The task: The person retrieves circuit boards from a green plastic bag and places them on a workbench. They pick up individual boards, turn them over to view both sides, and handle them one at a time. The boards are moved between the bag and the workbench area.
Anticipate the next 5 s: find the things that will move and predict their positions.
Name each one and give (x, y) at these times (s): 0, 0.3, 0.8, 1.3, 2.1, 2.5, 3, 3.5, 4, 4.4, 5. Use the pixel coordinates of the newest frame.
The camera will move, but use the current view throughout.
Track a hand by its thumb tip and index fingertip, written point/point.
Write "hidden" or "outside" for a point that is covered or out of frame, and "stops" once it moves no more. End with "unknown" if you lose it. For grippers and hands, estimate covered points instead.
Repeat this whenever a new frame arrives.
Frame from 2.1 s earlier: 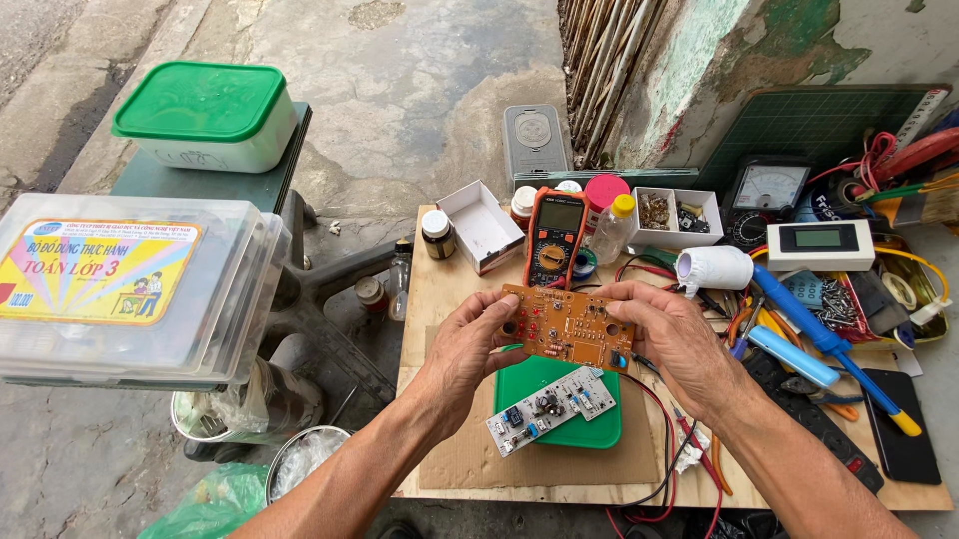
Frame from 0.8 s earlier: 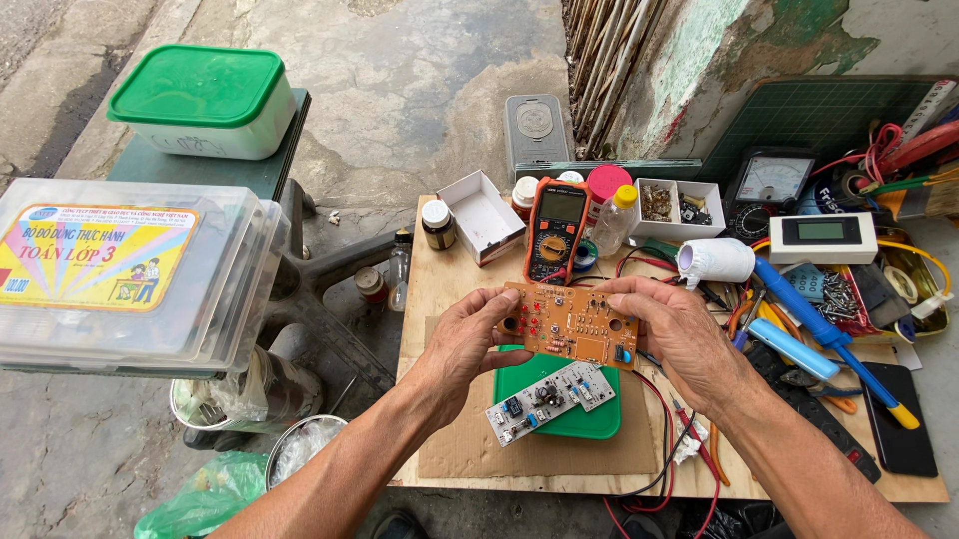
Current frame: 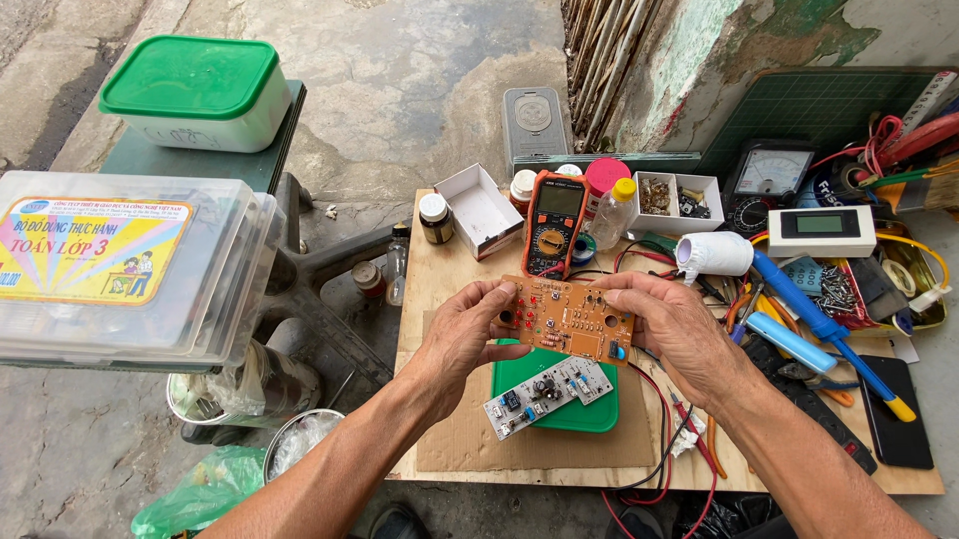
orange and green circuit board: (565, 319) (566, 318) (584, 326) (606, 352) (578, 365) (530, 374) (536, 381) (516, 390) stops
left hand: (512, 285)/(520, 294) (514, 282)/(521, 287) (527, 285)/(525, 265) (569, 368)/(565, 326) (562, 384)/(567, 348) (512, 393)/(515, 361) (527, 401)/(514, 362) (525, 394)/(512, 368) (529, 395)/(519, 373) stops
right hand: (607, 298)/(588, 282) (608, 301)/(589, 286) (630, 351)/(621, 331) (650, 392)/(638, 361) (624, 438)/(609, 393) (541, 431)/(586, 376) (547, 435)/(595, 377) (536, 445)/(566, 392) (533, 447)/(560, 393) stops

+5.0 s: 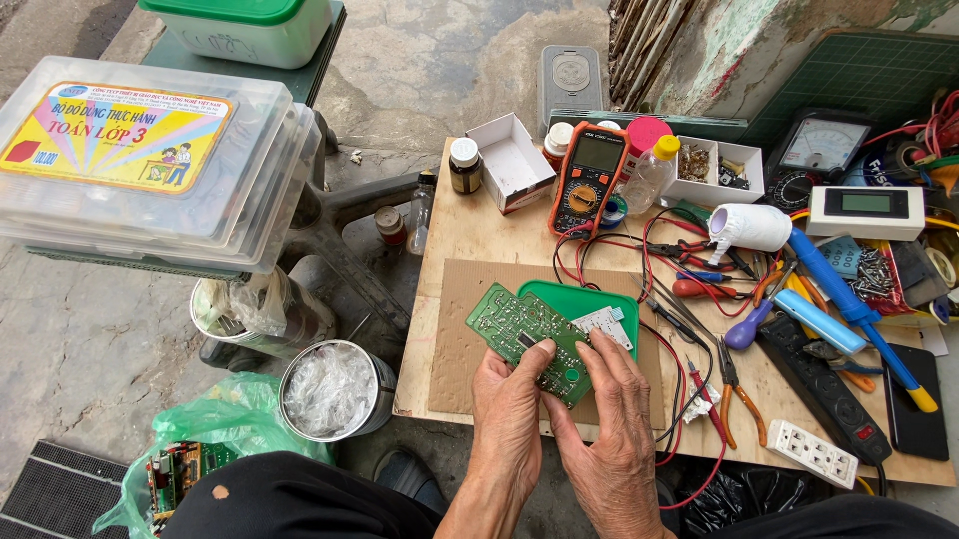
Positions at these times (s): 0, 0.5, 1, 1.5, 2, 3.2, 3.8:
orange and green circuit board: (533, 341) (537, 340) (536, 344) (537, 344) (536, 346) (553, 350) (551, 348)
right hand: (551, 392)/(582, 343) (552, 391)/(583, 343) (552, 393)/(584, 345) (554, 393)/(590, 341) (554, 397)/(598, 336) (599, 336)/(590, 331) (575, 368)/(575, 341)

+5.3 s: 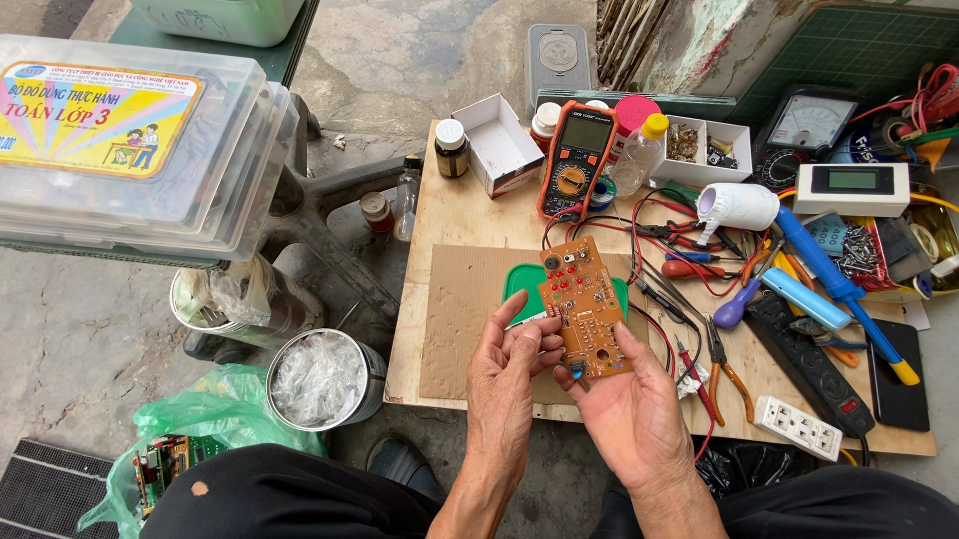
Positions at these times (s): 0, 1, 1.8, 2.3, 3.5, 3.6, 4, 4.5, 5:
orange and green circuit board: (584, 311) (585, 312) (584, 313) (584, 314) (583, 317) (582, 317) (574, 316) (475, 336) (464, 330)
narrow white circuit board: (529, 322) (529, 322) (529, 322) (529, 322) (529, 322) (529, 322) (529, 322) (529, 322) (554, 320)
left hand: (530, 325)/(526, 296) (537, 328)/(529, 299) (533, 332)/(524, 301) (533, 333)/(524, 301) (535, 336)/(527, 304) (534, 336)/(526, 304) (532, 324)/(533, 304) (452, 347)/(452, 325) (446, 350)/(440, 330)
right hand: (620, 328)/(589, 305) (620, 328)/(590, 305) (621, 328)/(587, 308) (620, 329)/(588, 311) (619, 330)/(585, 312) (617, 329)/(586, 311) (604, 335)/(576, 318) (592, 343)/(580, 303) (592, 324)/(573, 302)

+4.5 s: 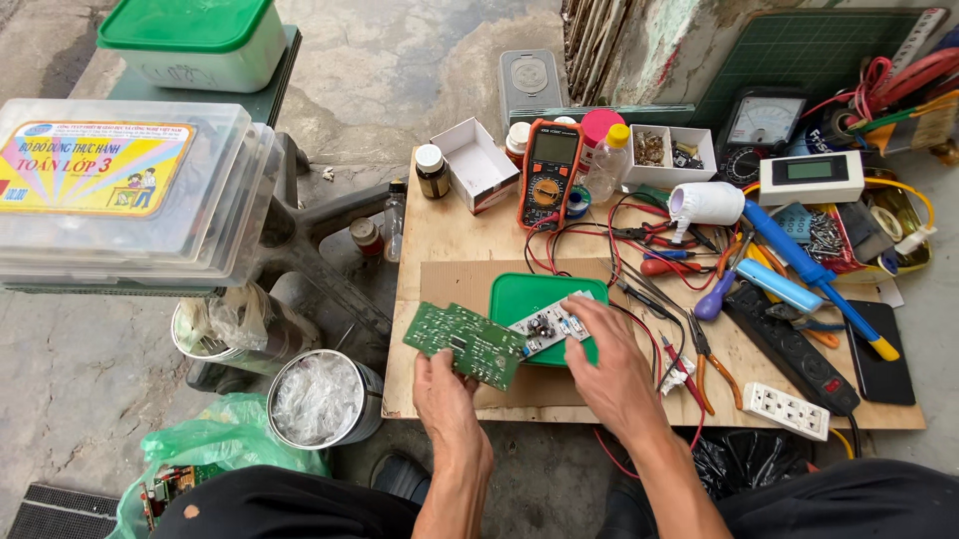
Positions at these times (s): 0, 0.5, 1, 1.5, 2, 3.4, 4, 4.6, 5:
orange and green circuit board: (466, 344) (456, 340) (502, 342) (539, 329) (565, 333) (558, 332) stops
narrow white circuit board: (545, 326) (538, 320) (478, 254) (472, 260) stops
left hand: (444, 356)/(444, 335) (439, 360)/(433, 342) (484, 356)/(477, 352) (516, 339)/(503, 342) (560, 347)/(535, 326) (555, 355)/(540, 343) (556, 356)/(540, 336) stops
right hand: (576, 342)/(562, 305) (580, 325)/(559, 306) (510, 260)/(492, 246) (541, 243)/(540, 228) (605, 323)/(591, 318) (594, 316)/(586, 315) (593, 321)/(587, 322) stops

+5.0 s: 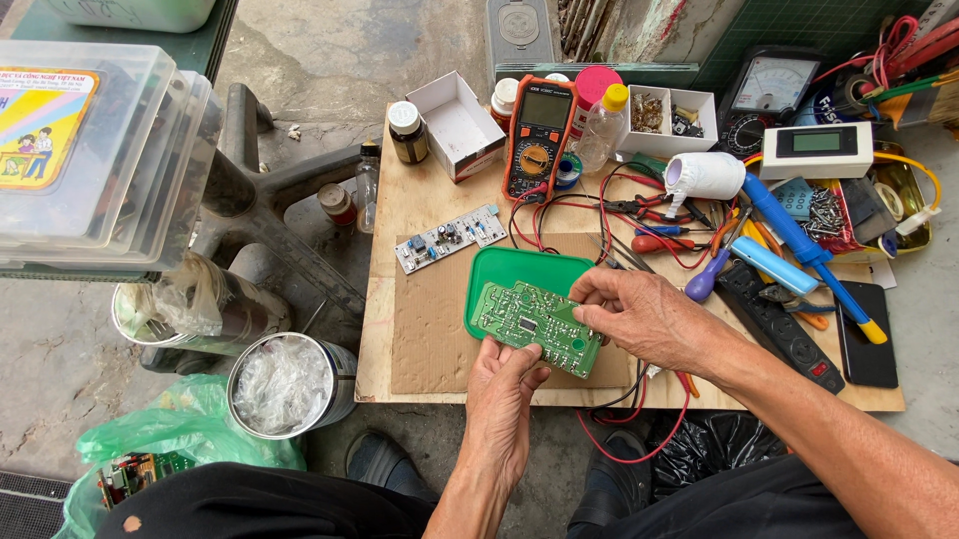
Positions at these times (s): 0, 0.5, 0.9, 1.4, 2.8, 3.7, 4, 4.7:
orange and green circuit board: (538, 326) (538, 328) (537, 328) (534, 342) (530, 347) stops
left hand: (537, 345)/(520, 321) (536, 345)/(518, 319) (536, 345)/(520, 314) (531, 337)/(517, 343) (529, 340)/(516, 339) (517, 342)/(515, 334) (521, 341)/(517, 326) (519, 338)/(517, 324)
right hand: (577, 313)/(573, 313) (578, 315)/(574, 315) (577, 316)/(575, 315) (572, 327)/(568, 328) (570, 332)/(566, 333) (569, 332)/(563, 318) (547, 382)/(550, 326) (536, 389)/(551, 329)

